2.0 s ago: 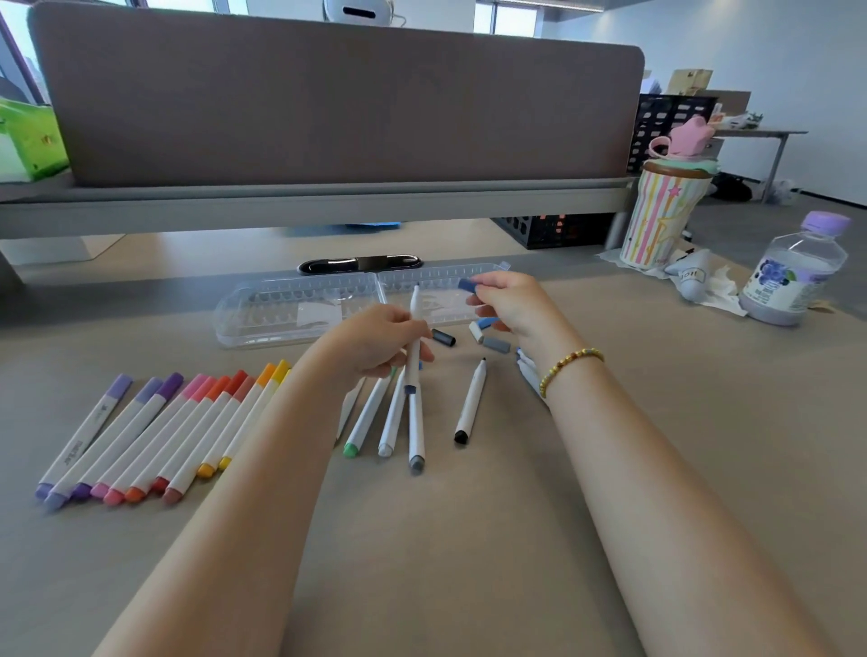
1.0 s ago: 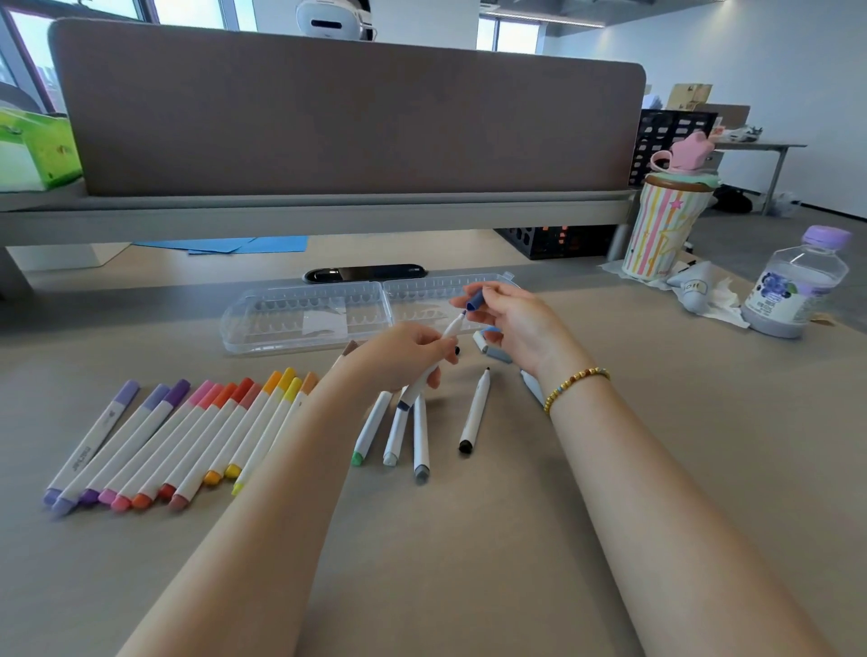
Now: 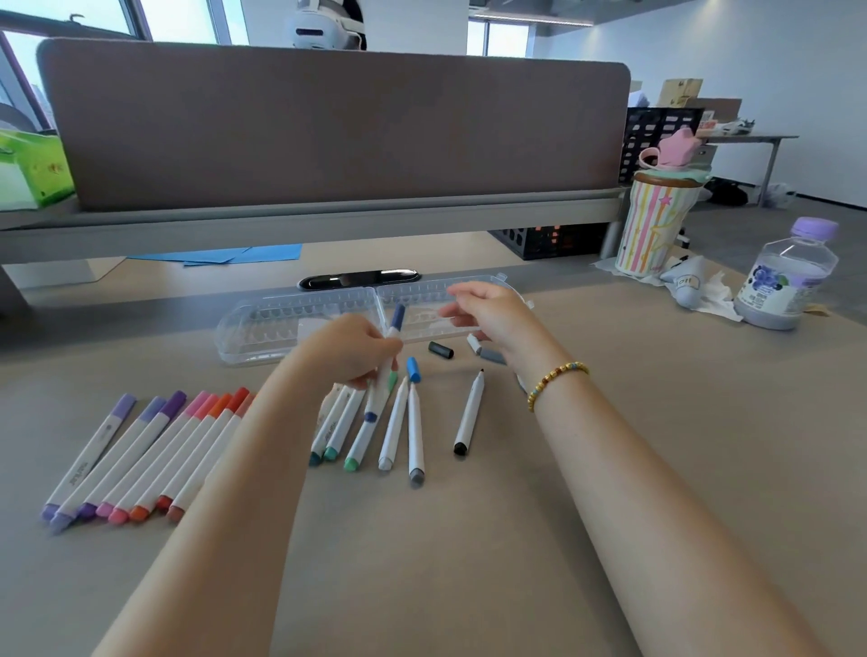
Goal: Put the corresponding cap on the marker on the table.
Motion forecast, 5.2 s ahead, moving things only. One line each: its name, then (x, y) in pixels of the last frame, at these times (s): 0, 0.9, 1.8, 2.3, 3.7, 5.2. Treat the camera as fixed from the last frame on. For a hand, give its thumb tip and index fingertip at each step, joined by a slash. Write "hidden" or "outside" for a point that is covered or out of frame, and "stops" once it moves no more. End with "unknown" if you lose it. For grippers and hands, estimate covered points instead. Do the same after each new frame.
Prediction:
white marker with navy end: (382, 371) (378, 427) (374, 430) stops
navy marker cap: (397, 317) hidden hidden hidden (397, 378) hidden
white marker with blue end: hidden (540, 399) (540, 399) (540, 399) (502, 436) (382, 354)
white marker with light blue end: hidden hidden (559, 401) (534, 402) (543, 394) hidden
white marker with royal blue end: (527, 389) (527, 389) (527, 389) (527, 389) (483, 465) (458, 454)
left hand: (399, 339)/(392, 370) (405, 369)/(385, 377) (463, 401)/(438, 403) (411, 373)/(400, 381) (493, 402)/(478, 403) (392, 349)/(397, 365)
right hand: (463, 292)/(445, 289) (505, 320)/(486, 316) (534, 379)/(554, 386) (516, 380)/(526, 388) (521, 374)/(532, 385) (431, 330)/(427, 339)

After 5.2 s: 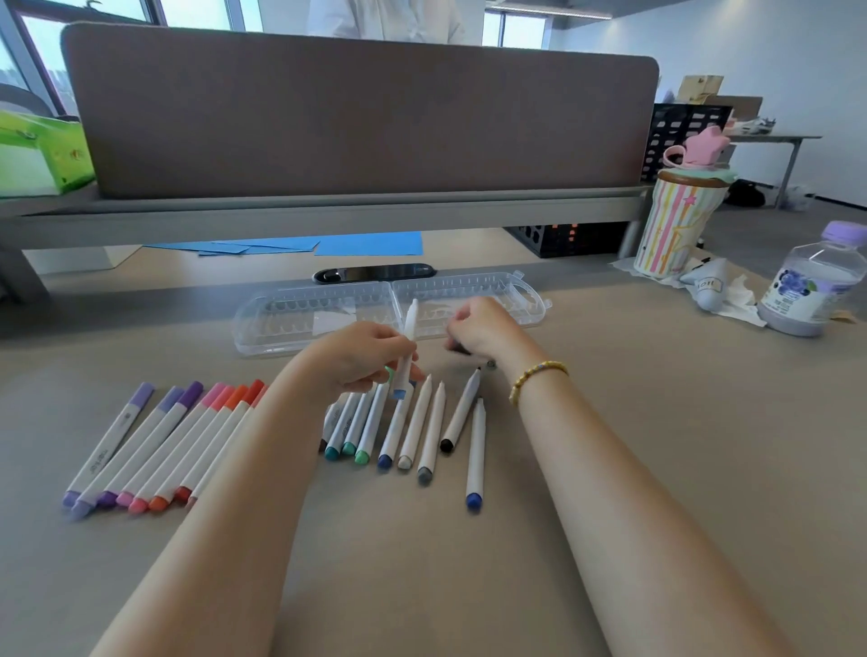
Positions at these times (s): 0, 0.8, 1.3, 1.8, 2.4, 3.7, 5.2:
white marker with blue end: (405, 351) (422, 358) (435, 338) (405, 388) (401, 428) stops
blue marker cap: hidden (465, 301) (448, 301) (413, 344) (418, 367) hidden hidden
white marker with light blue end: hidden hidden hidden (552, 393) (552, 393) (434, 328) (456, 338)
light blue marker cap: (504, 331) (504, 331) (504, 331) (504, 331) (504, 331) (512, 331) (515, 290)
left hand: (410, 345)/(414, 362) (444, 339)/(443, 369) (450, 310)/(448, 356) (420, 360)/(393, 390) (422, 367)/(389, 386) (439, 334)/(448, 343) (462, 340)/(465, 361)
right hand: (448, 328)/(444, 336) (477, 291)/(466, 291) (458, 285)/(442, 285) (504, 286)/(480, 289) (533, 360)/(546, 373) (514, 330)/(502, 329) (516, 295)/(510, 296)

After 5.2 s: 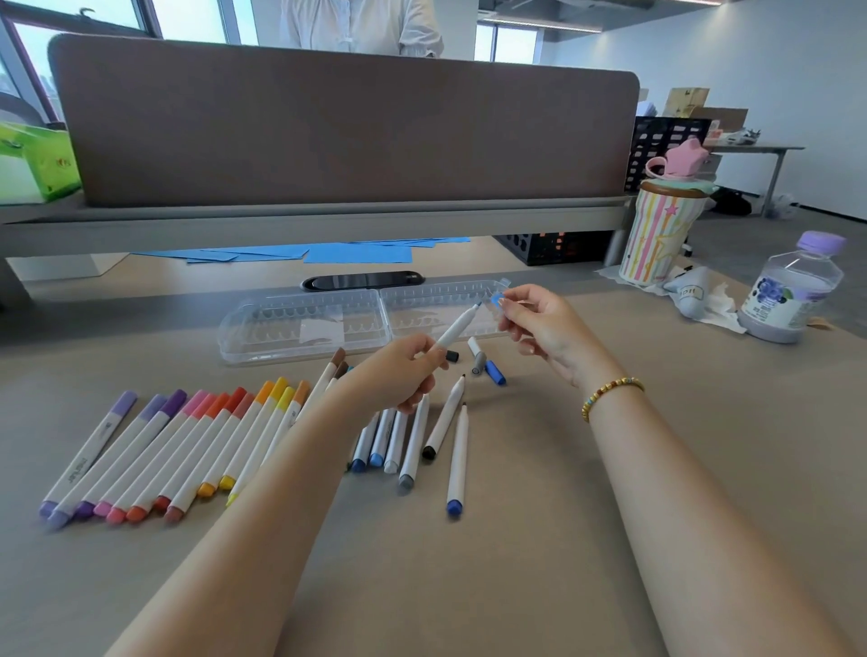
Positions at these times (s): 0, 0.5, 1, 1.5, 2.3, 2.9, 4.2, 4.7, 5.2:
white marker with light blue end: (440, 345) (452, 355) (439, 369) (429, 380) (395, 411) (392, 429) (394, 436) stops
light blue marker cap: (499, 298) (499, 312) (469, 322) (443, 322) (401, 366) (404, 378) hidden hidden (400, 376)
white marker with pale gray end: (397, 438) (397, 438) (397, 438) (397, 438) (397, 438) (397, 438) (397, 438) (436, 435) (437, 430)
white marker with gray end: (415, 442) (415, 442) (415, 442) (415, 442) (415, 442) (415, 442) (415, 442) (447, 446) (443, 455)
left hand: (446, 347)/(448, 368) (453, 355)/(464, 378) (452, 344)/(461, 374) (447, 339)/(447, 370) (405, 372)/(376, 396) (411, 386)/(384, 389) (449, 402)/(432, 396) (465, 415)/(437, 410) (351, 361)/(354, 365)
right hand: (500, 303)/(494, 304) (504, 289)/(491, 310) (473, 300)/(451, 314) (447, 301)/(422, 304) (455, 345)/(433, 356) (471, 342)/(450, 354) (506, 378)/(506, 377) (501, 374)/(503, 377) (491, 361)/(492, 362)

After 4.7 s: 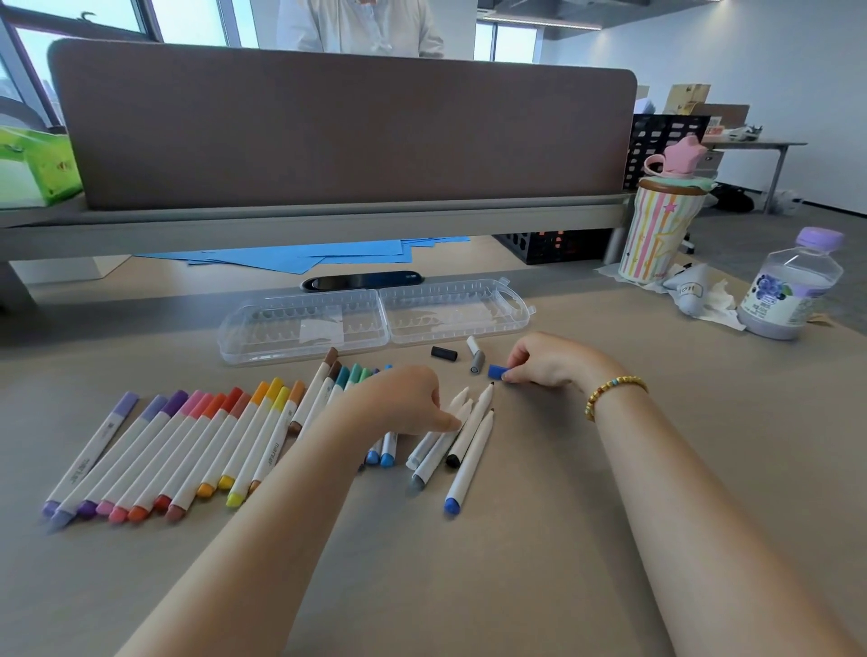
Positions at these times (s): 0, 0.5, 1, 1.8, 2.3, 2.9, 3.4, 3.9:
white marker with royal blue end: (470, 462) (470, 462) (470, 462) (477, 444) (441, 379) (435, 376) (420, 373) (420, 402)
royal blue marker cap: (497, 373) (481, 362) (481, 357) (503, 346) (490, 330) (471, 334) (451, 334) (432, 367)
left hand: (463, 414)/(435, 409) (350, 361)/(353, 365) (346, 353)/(358, 354) (499, 412)/(467, 421) (460, 357)/(459, 367) (450, 356)/(463, 372) (440, 343)/(440, 374) (432, 386)/(415, 369)
right hand: (500, 373)/(502, 376) (490, 360)/(491, 361) (493, 348)/(486, 352) (512, 340)/(506, 344) (501, 324)/(489, 326) (483, 323)/(466, 326) (476, 315)/(454, 313) (500, 339)/(481, 337)

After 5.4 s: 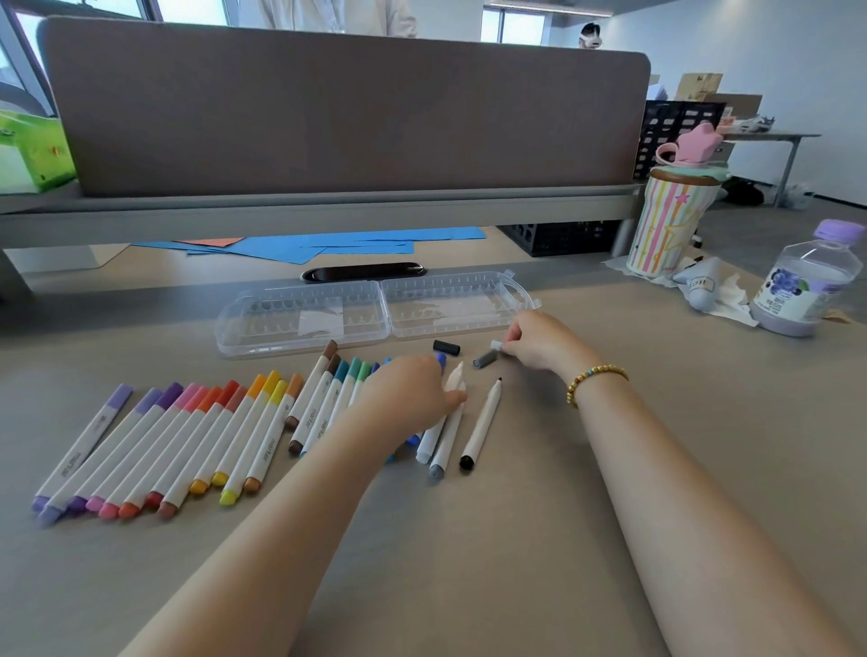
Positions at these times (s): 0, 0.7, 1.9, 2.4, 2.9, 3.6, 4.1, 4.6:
white marker with pale gray end: (439, 416) (446, 362) (443, 363) (430, 426) (424, 431) (415, 439) stops
pale gray marker cap: (497, 345) (498, 300) (464, 323) hidden hidden hidden hidden hidden
white marker with gray end: (448, 433) (448, 433) (448, 433) (448, 433) (461, 428) (453, 362) stops
gray marker cap: (485, 359) (485, 359) (485, 359) (485, 359) (483, 360) (495, 310) (490, 305) (476, 324)
left hand: (462, 382)/(427, 398) (455, 345)/(463, 360) (453, 340)/(454, 370) (449, 375)/(431, 363) (469, 391)/(442, 410) (458, 341)/(452, 350) (469, 342)/(465, 359) (470, 339)/(463, 375)
right hand: (503, 344)/(516, 360) (502, 301)/(481, 297) (467, 303)/(447, 315) (504, 320)/(484, 321) (481, 354)/(479, 352) (481, 317)/(468, 309) (500, 297)/(485, 301) (481, 311)/(457, 311)

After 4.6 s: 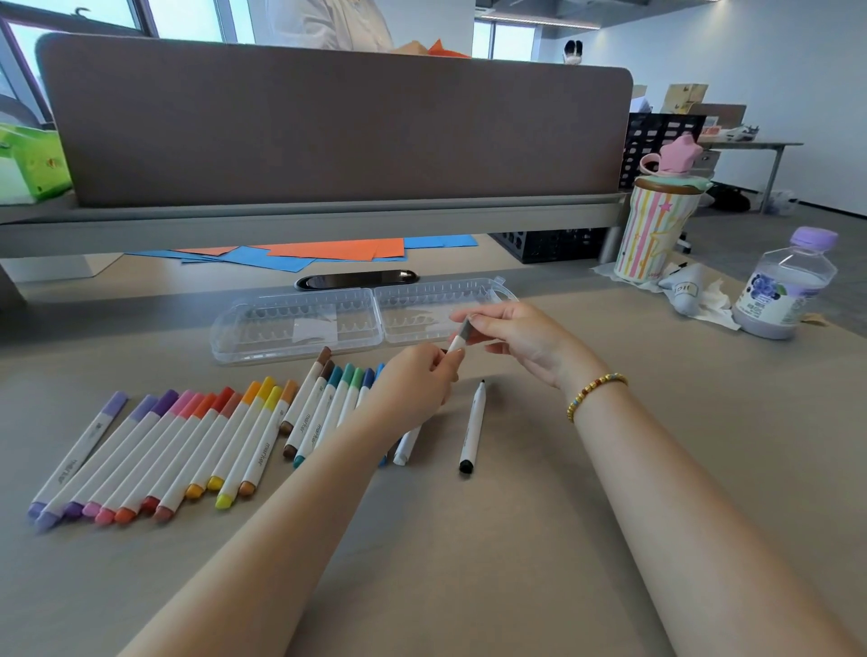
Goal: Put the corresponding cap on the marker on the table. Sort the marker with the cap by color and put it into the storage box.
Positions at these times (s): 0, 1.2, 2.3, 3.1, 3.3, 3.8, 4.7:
white marker with gray end: (447, 366) hidden (423, 435) stops
gray marker cap: (466, 329) (469, 375) hidden hidden hidden hidden hidden
white marker with black end: (473, 427) (473, 426) (448, 380) (451, 372) (447, 365) (441, 351) (443, 424)
black marker cap: (440, 353) (440, 353) (494, 319) (469, 333) (464, 328) (453, 309) hidden
left hand: (460, 344)/(454, 379) (489, 401)/(457, 403) (457, 371)/(447, 382) (462, 365)/(455, 385) (453, 357)/(454, 379) (445, 342)/(456, 358) (324, 367)/(331, 355)
right hand: (471, 317)/(448, 317) (498, 336)/(478, 329) (492, 317)/(480, 312) (474, 324)/(458, 322) (470, 317)/(450, 314) (449, 320)/(442, 297) (431, 351)/(441, 345)

